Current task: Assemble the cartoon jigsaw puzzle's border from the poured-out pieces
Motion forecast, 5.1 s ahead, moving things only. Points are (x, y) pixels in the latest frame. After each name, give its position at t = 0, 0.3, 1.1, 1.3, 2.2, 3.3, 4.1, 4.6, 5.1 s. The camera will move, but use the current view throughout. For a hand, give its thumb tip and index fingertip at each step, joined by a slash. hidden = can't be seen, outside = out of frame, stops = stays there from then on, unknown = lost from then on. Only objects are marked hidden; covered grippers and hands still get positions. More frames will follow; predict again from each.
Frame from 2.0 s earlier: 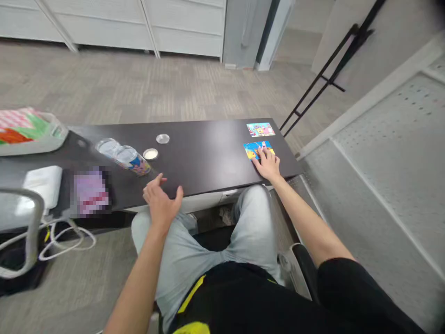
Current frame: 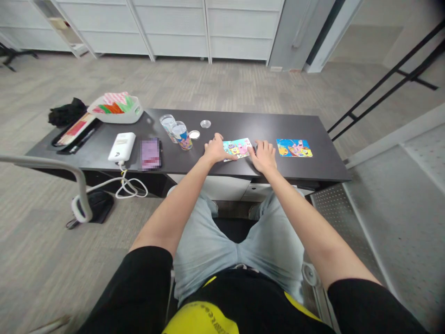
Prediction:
pastel cartoon jigsaw puzzle pieces: (237, 148) (235, 149) (237, 149) (236, 150) (235, 151) (226, 152) stops
left hand: (240, 161)/(223, 140) (234, 165)/(224, 148) (229, 153)/(230, 149) (229, 148)/(232, 145) (243, 166)/(231, 142) (227, 157)/(231, 150) (243, 159)/(230, 135) (244, 160)/(234, 136) (242, 161)/(233, 141)
right hand: (249, 148)/(254, 143) (249, 147)/(255, 143) (241, 156)/(249, 148) (241, 155)/(248, 148) (242, 156)/(247, 148) (242, 155)/(247, 148) (240, 153)/(247, 148) stops

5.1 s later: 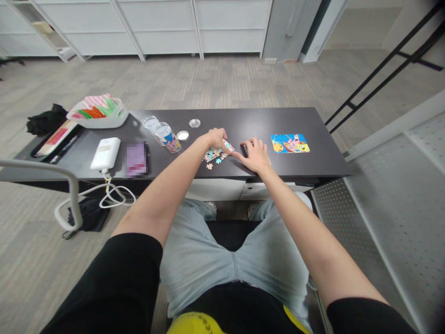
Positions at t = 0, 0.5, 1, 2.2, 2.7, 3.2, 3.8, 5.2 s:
pastel cartoon jigsaw puzzle pieces: (218, 153) (218, 152) (215, 152) (226, 148) (222, 149) (223, 148) (223, 148) (217, 150)
left hand: (235, 161)/(226, 141) (229, 154)/(227, 142) (222, 139)/(222, 138) (221, 142)/(222, 143) (215, 158)/(212, 151) (210, 152)/(212, 153) (211, 152)/(210, 146) (214, 153)/(218, 152)
right hand: (232, 152)/(241, 146) (232, 151)/(240, 147) (233, 152)/(241, 147) (234, 153)/(240, 146) (236, 152)/(236, 147) (237, 149)/(235, 149) (238, 149)/(237, 149) (219, 159)/(217, 150)

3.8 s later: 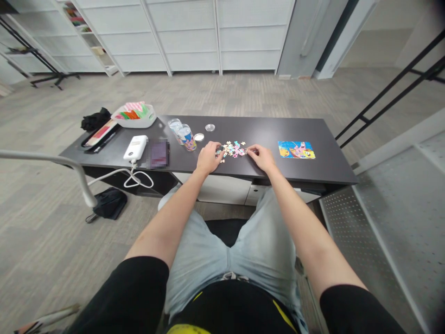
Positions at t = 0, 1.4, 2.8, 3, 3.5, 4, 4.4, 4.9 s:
pastel cartoon jigsaw puzzle pieces: (233, 149) (228, 151) (228, 151) (231, 150) (224, 154) (221, 152) stops
left hand: (222, 153)/(222, 148) (225, 153)/(228, 153) (223, 152)/(224, 152) (220, 150)/(223, 150) (206, 144)/(212, 148) (206, 148)/(210, 146) (213, 163)/(211, 161) (212, 161)/(212, 157)
right hand: (247, 151)/(245, 152) (229, 157)/(228, 150) (227, 156)/(228, 148) (232, 157)/(234, 144) (218, 163)/(226, 140) (218, 159)/(222, 143) (223, 153)/(219, 145) (220, 159)/(216, 152)

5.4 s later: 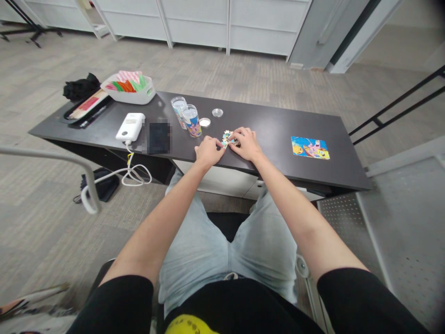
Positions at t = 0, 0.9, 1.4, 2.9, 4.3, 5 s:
clear plastic jar with pastel label: (179, 110) (179, 110) (179, 110) (179, 110) (180, 112) (189, 124)
left hand: (222, 149)/(222, 148) (220, 143)/(221, 138) (219, 146)/(224, 142) (221, 147)/(224, 142) (190, 119)/(178, 117) (194, 140)/(182, 119)
right hand: (230, 144)/(228, 142) (228, 146)/(232, 130) (224, 147)/(230, 134) (233, 142)/(237, 143) (234, 144)/(236, 146) (270, 105)/(266, 128)

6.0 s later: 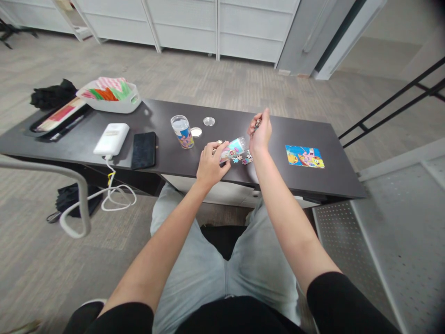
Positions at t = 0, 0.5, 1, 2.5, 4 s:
clear plastic jar with pastel label: (234, 149) (233, 148) (232, 148) (217, 141) (212, 139)
left hand: (225, 160)/(227, 143) (225, 160)/(226, 142) (224, 159)/(225, 141) (223, 154)/(213, 144) (219, 151)/(211, 142)
right hand: (274, 100)/(256, 120) (275, 103)/(254, 122) (262, 100)/(249, 122) (244, 160)/(244, 151) (248, 158)/(250, 153)

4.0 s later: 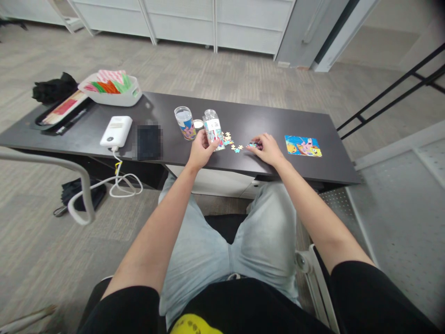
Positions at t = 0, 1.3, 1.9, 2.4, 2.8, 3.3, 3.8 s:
clear plastic jar with pastel label: (213, 130) (215, 130) (220, 134) (223, 137) (221, 134) stops
left hand: (221, 141)/(213, 134) (223, 142)/(214, 134) (224, 148)/(217, 129) (223, 150)/(221, 129) (224, 148)/(218, 130) stops
right hand: (248, 149)/(250, 144) (250, 144)/(248, 144) (249, 130)/(248, 133) (229, 126)/(223, 125) (238, 121)/(233, 118) (254, 154)/(259, 147) (252, 155)/(257, 148)

